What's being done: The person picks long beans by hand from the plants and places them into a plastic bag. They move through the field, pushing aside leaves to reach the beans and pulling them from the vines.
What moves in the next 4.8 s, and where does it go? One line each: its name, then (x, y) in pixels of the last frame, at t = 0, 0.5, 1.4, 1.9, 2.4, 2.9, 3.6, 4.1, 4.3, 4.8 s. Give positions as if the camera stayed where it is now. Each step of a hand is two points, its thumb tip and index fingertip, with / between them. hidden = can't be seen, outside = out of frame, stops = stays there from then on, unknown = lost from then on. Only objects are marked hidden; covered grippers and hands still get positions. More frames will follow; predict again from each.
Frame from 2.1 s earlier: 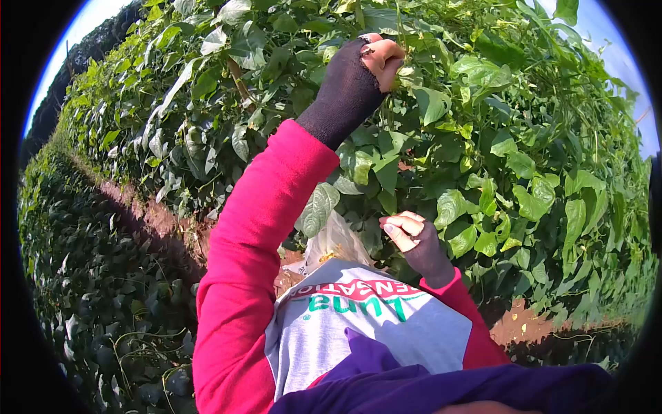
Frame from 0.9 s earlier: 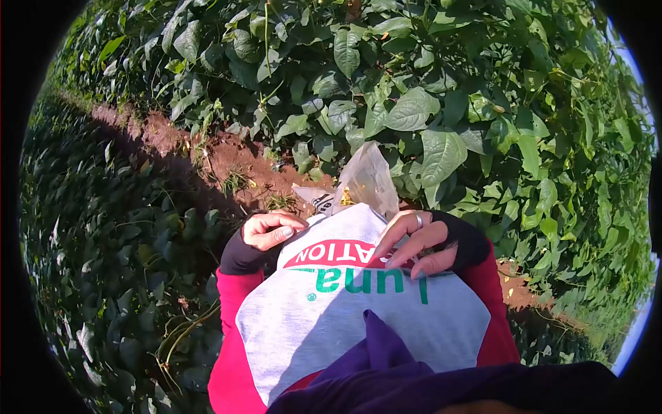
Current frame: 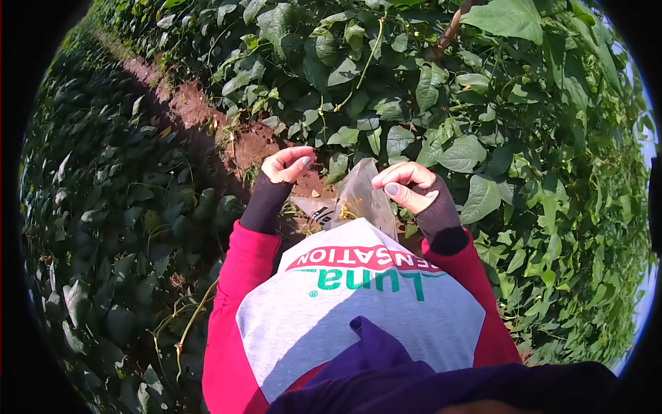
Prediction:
left hand: (306, 159)/(310, 150) (308, 117)/(309, 113) (304, 87)/(304, 91) (188, 133)/(191, 130) (122, 115)/(137, 99) (88, 97)/(91, 91) (157, 22)/(167, 15) outside outside outside
right hand: (387, 188)/(385, 186) (361, 147)/(358, 143) (419, 40)/(425, 31) (407, 26)/(406, 20) (160, 62)/(162, 50) (120, 88)/(116, 84) outside outside outside outside

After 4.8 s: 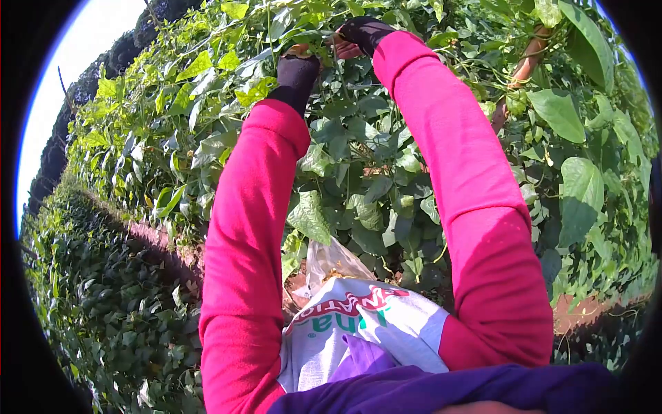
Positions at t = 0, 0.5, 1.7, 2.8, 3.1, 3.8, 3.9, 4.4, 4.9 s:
clear plastic bag: (331, 265) (331, 265) (331, 265) (326, 273) (335, 260) (310, 272) (302, 274) (284, 293) (245, 255)
left hand: (317, 56)/(306, 46) (309, 47)/(295, 35) (311, 74)/(308, 64) (291, 93)/(291, 76) (267, 109)/(266, 79) (269, 320)/(271, 315) (258, 322)/(261, 317) (200, 312)/(199, 301) (163, 263)/(162, 256)
right hand: (330, 42)/(328, 43) (330, 39)/(332, 39) (309, 69)/(308, 63) (314, 286)/(312, 283) (328, 286)/(330, 286) (281, 302)/(283, 296) (263, 303)/(265, 296) (199, 163)/(204, 144) (195, 152)/(197, 147)

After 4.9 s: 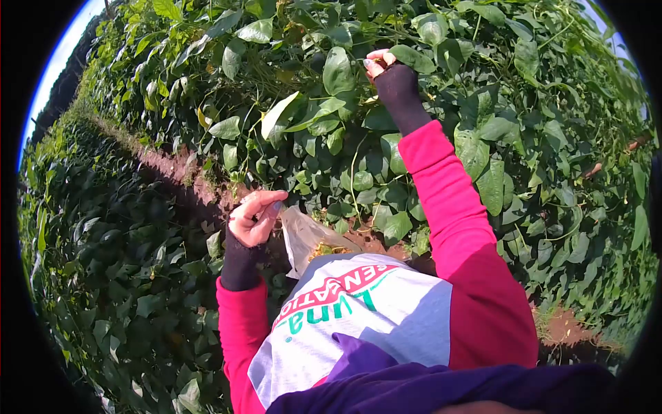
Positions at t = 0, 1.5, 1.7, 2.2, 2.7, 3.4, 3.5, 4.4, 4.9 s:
left hand: (275, 206)/(281, 195) (270, 49)/(274, 46) (264, 53)/(270, 50) (256, 61)/(262, 58) (238, 93)/(243, 89) (248, 195)/(255, 194) (231, 185)/(238, 182) (190, 197)/(193, 193) (200, 171)/(205, 166)
right hand: (367, 62)/(369, 57) (305, 183)/(308, 178) (322, 170)/(324, 166) (354, 145)/(356, 140) (325, 144)/(326, 138) (259, 174)/(260, 171) (255, 177)/(256, 174) (292, 23)/(293, 19) (270, 12)/(272, 8)

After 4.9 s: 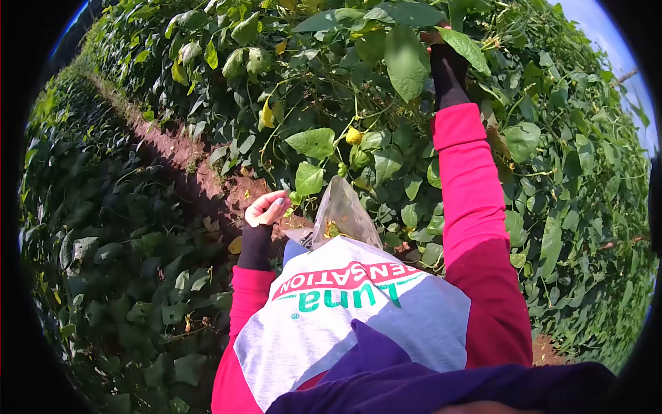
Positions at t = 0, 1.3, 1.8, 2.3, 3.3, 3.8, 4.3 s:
clear plastic bag: (341, 214) (341, 214) (211, 182) (192, 157) (130, 92) stops
left hand: (279, 201)/(282, 193) (187, 159)/(192, 154) (156, 88)/(160, 81) (183, 28)/(182, 24) (163, 86)/(167, 82) (137, 70)/(132, 65) (139, 61)/(141, 60)
right hand: (429, 23)/(430, 19) (273, 139)/(275, 134) (198, 184)/(200, 179) (183, 145)/(184, 143) (180, 104)/(180, 104) (153, 97)/(155, 97) (135, 97)/(136, 97)

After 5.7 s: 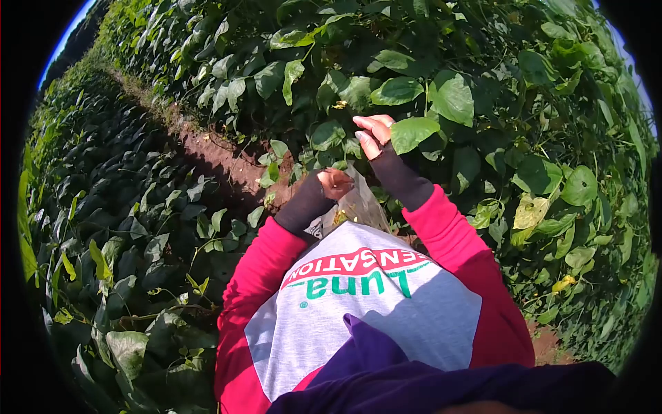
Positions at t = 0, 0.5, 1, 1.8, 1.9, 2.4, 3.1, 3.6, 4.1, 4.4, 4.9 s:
clear plastic bag: (357, 207) (357, 207) (357, 207) (357, 207) (357, 207) (357, 208) (358, 202) (362, 199) (367, 203) (308, 199) (308, 199)
left hand: (347, 186)/(348, 180) (340, 108)/(341, 99) (338, 111)/(332, 92) (321, 142)/(316, 127) (332, 167)/(332, 157) (342, 211)/(354, 199) (347, 209)/(356, 197) (345, 175)/(347, 172) (417, 100)/(421, 89) (329, 59)/(327, 47) (182, 123)/(176, 117)
right hand: (358, 136)/(354, 124) (354, 109)/(350, 102) (357, 104)/(355, 97) (384, 148)/(374, 138) (434, 100)/(425, 86) outside outside (402, 146)/(395, 141) (378, 209)/(372, 193) (422, 210)/(418, 203) (388, 199)/(385, 195)

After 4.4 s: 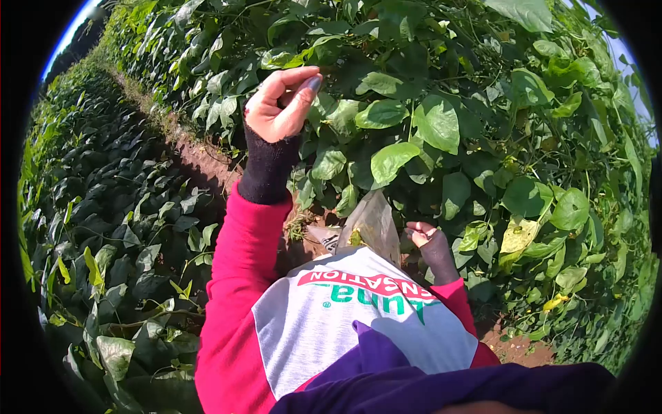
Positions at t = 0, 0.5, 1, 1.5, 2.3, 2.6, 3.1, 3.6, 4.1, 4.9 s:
left hand: (311, 85)/(310, 73) (175, 140)/(169, 134) (127, 150)/(126, 146) (192, 152)/(192, 152) (189, 130)/(191, 132) (188, 131)/(189, 129) (169, 104)/(171, 101) (179, 103)/(180, 102) (204, 104)/(205, 106) (215, 114)/(215, 115)
right hand: (409, 233)/(406, 226) (375, 221)/(372, 216) (265, 185)/(264, 182) (236, 162)/(234, 160) (205, 123)/(203, 122) (198, 120)/(196, 117) (181, 103)/(181, 99) (195, 88)/(199, 86) (195, 91)/(197, 90) (175, 130)/(178, 127)

